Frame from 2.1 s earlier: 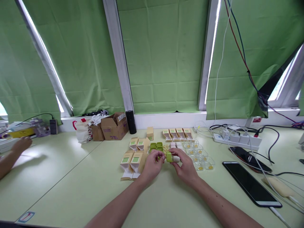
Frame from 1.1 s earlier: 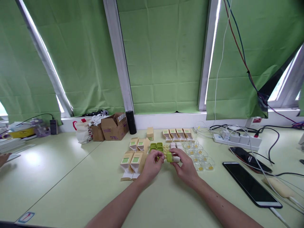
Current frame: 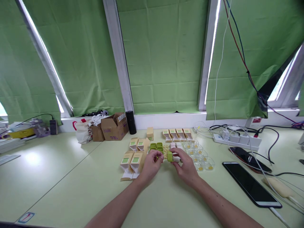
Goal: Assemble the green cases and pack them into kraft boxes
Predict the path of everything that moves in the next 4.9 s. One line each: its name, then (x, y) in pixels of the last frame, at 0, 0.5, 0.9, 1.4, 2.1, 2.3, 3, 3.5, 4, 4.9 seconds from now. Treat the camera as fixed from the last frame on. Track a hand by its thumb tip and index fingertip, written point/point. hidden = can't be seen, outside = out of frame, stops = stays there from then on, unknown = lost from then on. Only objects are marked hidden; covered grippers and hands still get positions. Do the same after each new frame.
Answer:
left hand: (163, 155)/(163, 159) (160, 153)/(159, 156) (164, 158)/(164, 152) (166, 162)/(167, 152) (166, 161)/(167, 152) (165, 161)/(166, 151) stops
right hand: (174, 161)/(170, 152) (175, 161)/(171, 151) (176, 161)/(171, 151) (174, 161)/(169, 155) (174, 161)/(166, 155) (173, 160)/(166, 156) (173, 160)/(167, 157) (174, 160)/(167, 158) (173, 160)/(167, 156) (174, 154)/(172, 158)

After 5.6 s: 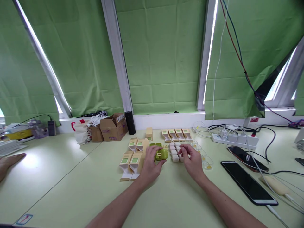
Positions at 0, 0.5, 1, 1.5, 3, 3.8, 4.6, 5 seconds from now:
green case cap: (162, 154) (160, 152) (161, 152) (159, 151) (161, 154) (164, 156) (167, 158) (167, 159)
white case insert: (175, 158) (175, 158) (174, 157) (172, 153) (174, 154) (171, 155) stops
left hand: (163, 159)/(162, 150) (162, 157)/(159, 147) (163, 159)/(159, 148) (161, 157)/(157, 148) (162, 159)/(160, 149) (165, 162)/(165, 152) (169, 164)/(167, 153) (169, 165)/(166, 155)
right hand: (182, 147)/(179, 148) (177, 161)/(174, 155) (178, 159)/(176, 158) (173, 155)/(174, 152) (173, 155)/(172, 152) (170, 156)/(169, 154) (170, 156)/(168, 157) (170, 156)/(168, 157)

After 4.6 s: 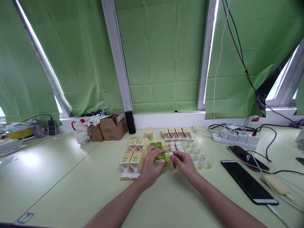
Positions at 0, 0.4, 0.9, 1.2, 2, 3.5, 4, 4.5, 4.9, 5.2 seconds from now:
left hand: (169, 163)/(167, 153) (169, 164)/(166, 154) (165, 155)/(165, 147) (165, 154)/(168, 151) (167, 157)/(169, 149) (171, 159)/(169, 149) stops
right hand: (170, 155)/(169, 157) (170, 155)/(168, 156) (170, 157)/(171, 150) (170, 161)/(167, 152) (171, 161)/(166, 154) (172, 161)/(167, 151) (172, 160)/(166, 154) (172, 160)/(167, 154) (172, 160)/(166, 154) (173, 161)/(167, 151)

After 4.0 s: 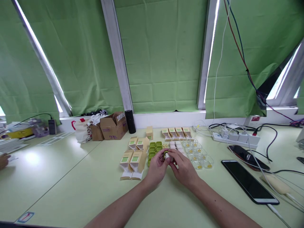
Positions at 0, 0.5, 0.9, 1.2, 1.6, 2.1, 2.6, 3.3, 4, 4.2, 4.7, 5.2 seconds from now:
green case cap: (167, 155) (167, 155) (166, 155) (168, 154) (166, 152) (171, 151) (169, 152) (166, 148) (163, 148) (162, 147) (159, 145) (159, 145)
white case insert: (168, 156) (168, 156) (168, 155) (168, 155) (170, 153) (174, 148) (172, 149) (169, 151) (166, 148) (164, 147) (162, 146) (162, 146)
clear plastic case cover: hidden hidden hidden hidden hidden hidden hidden hidden hidden (174, 162) (173, 166) (172, 155)
left hand: (171, 157)/(170, 150) (171, 156)/(170, 149) (171, 157)/(170, 149) (172, 157)/(170, 148) (168, 154)/(167, 146) (163, 154)/(175, 145) (168, 157)/(171, 146) (167, 150)/(168, 149) (161, 146)/(165, 149) (159, 145)/(164, 148) (157, 143)/(161, 147) (157, 144)/(161, 148)
right hand: (172, 160)/(166, 153) (172, 159)/(167, 153) (172, 159)/(166, 153) (173, 160)/(168, 150) (172, 159)/(171, 150) (176, 149)/(174, 148) (177, 150)/(173, 157) (188, 148)/(192, 154) (180, 167)/(183, 168) (173, 163)/(175, 166) (182, 172)/(172, 162) (177, 155)/(172, 149)

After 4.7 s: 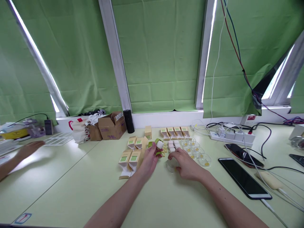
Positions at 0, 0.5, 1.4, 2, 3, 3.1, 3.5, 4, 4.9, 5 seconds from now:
green case cap: (158, 144) (158, 144) (159, 145) (161, 146) (165, 148) (165, 148) (165, 149) (165, 151) (170, 150) (170, 150)
white case insert: (160, 145) (160, 145) (161, 146) (164, 148) (167, 153) (167, 153) (168, 154) hidden hidden hidden
clear plastic case cover: (171, 165) (170, 154) (169, 152) (168, 154) (168, 154) (168, 154) (168, 155) (167, 157) (169, 156) (170, 156)
left hand: (155, 143)/(159, 146) (156, 143)/(160, 147) (158, 144)/(161, 147) (161, 145)/(163, 150) (166, 149)/(166, 151) (166, 149)/(165, 152) (167, 150)/(166, 150) (168, 152)/(167, 150) (170, 157)/(166, 146) (170, 157)/(167, 146)
right hand: (180, 170)/(170, 161) (175, 154)/(170, 148) (169, 158)/(168, 146) (171, 155)/(169, 149) (171, 155)/(170, 149) (170, 155)/(169, 149) (170, 157)/(169, 148) (169, 158)/(169, 147) (173, 152)/(172, 145) (173, 152)/(172, 145)

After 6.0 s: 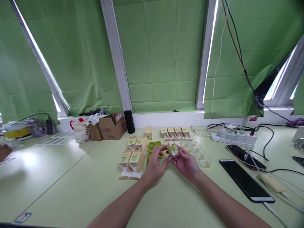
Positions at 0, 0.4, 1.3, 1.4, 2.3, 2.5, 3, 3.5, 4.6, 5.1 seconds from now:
green case cap: (172, 149) (170, 151) (167, 154) (168, 156) (171, 163) stops
small gold ring: hidden hidden (166, 152) (168, 154) (171, 161) stops
clear plastic case cover: (174, 153) (172, 156) (168, 159) (169, 161) (171, 169) stops
small kraft box: (165, 132) (165, 132) (165, 132) (165, 132) (165, 132) (165, 132) (165, 132) (164, 132) (172, 135) (181, 140)
left hand: (170, 157)/(168, 147) (172, 157)/(165, 144) (168, 161)/(167, 149) (169, 165)/(169, 152) (170, 171)/(172, 161) (170, 172)/(173, 159) (161, 147)/(166, 141) (165, 148)/(168, 148) (158, 166)/(172, 156) (160, 161)/(165, 153)
right hand: (179, 150)/(174, 147) (175, 154)/(174, 145) (181, 147)/(182, 142) (182, 147)/(183, 143) (181, 147)/(181, 144) (182, 146)/(181, 144) (182, 146)/(181, 144) (181, 146)/(180, 145) (180, 141)/(177, 143) (180, 146)/(180, 141)

